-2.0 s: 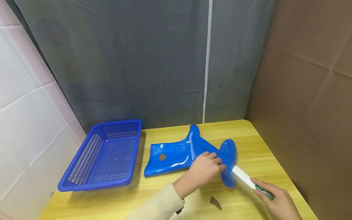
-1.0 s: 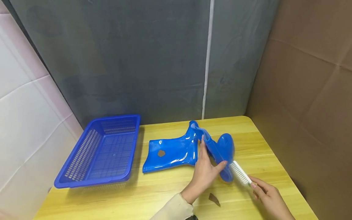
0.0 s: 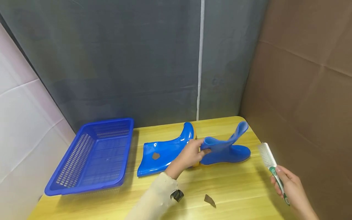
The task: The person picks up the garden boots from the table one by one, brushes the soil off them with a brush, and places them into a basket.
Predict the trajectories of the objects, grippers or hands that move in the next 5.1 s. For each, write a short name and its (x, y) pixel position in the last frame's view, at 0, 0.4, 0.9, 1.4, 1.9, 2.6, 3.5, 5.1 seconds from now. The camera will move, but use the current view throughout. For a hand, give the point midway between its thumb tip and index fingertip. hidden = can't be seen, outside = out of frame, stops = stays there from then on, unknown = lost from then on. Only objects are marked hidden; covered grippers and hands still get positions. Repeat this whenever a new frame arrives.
blue rubber boot: (224, 150) (231, 153) (226, 159) (230, 159) (219, 154) (216, 149) (218, 162) (214, 167)
white brush with green handle: (272, 168) (261, 161) (253, 165) (257, 168) (243, 172) (246, 169) (254, 167) (246, 195)
brown soil patch: hidden (230, 151) (228, 151) (225, 151) (212, 145) (210, 137) hidden (208, 157)
left hand: (204, 150) (204, 156) (196, 159) (199, 139) (183, 139) (183, 125) (202, 132) (194, 170)
right hand: (264, 165) (253, 157) (245, 165) (249, 167) (238, 173) (239, 169) (247, 166) (238, 193)

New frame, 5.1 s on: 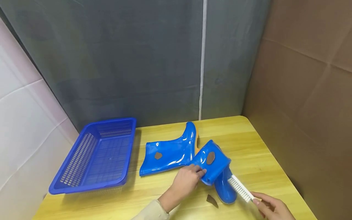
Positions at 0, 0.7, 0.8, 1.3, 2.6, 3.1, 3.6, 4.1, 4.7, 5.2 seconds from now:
blue rubber boot: (217, 167) (215, 157) (215, 158) (221, 162) (214, 164) (214, 166) (214, 167) (215, 164) (214, 155) (216, 164)
white brush with green handle: (249, 196) (247, 186) (250, 184) (245, 157) (223, 153) (221, 156) (221, 161) (219, 155) (223, 163) (218, 154)
brown soil patch: (211, 158) (205, 150) (206, 152) (213, 155) (207, 158) (206, 159) (205, 162) (207, 160) (204, 165) (207, 161)
left hand: (196, 170) (194, 162) (196, 164) (202, 167) (188, 162) (189, 161) (189, 162) stops
right hand: (240, 194) (240, 186) (244, 183) (238, 159) (216, 154) (214, 156) (216, 159) (214, 153) (216, 161) (212, 153)

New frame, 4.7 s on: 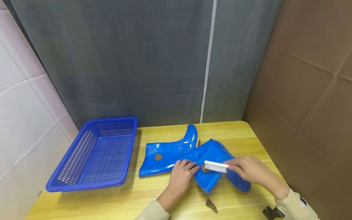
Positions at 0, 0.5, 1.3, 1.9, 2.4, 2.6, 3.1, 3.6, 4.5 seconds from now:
blue rubber boot: (216, 159) (217, 168) (215, 160) (216, 164) (217, 163) (217, 163) (216, 163) (216, 159) hidden
white brush with green handle: (224, 167) (219, 158) (224, 169) (232, 185) (235, 192) (235, 195) (234, 201) (235, 199) hidden
brown soil patch: (205, 169) (207, 164) (209, 177) (208, 188) (209, 192) (203, 194) (189, 199) stops
left hand: (189, 167) (189, 166) (188, 165) (188, 165) (187, 165) (187, 165) (186, 165) (187, 157) unknown
right hand: (218, 165) (213, 156) (217, 167) (225, 182) (228, 189) (228, 193) (226, 199) (227, 197) unknown

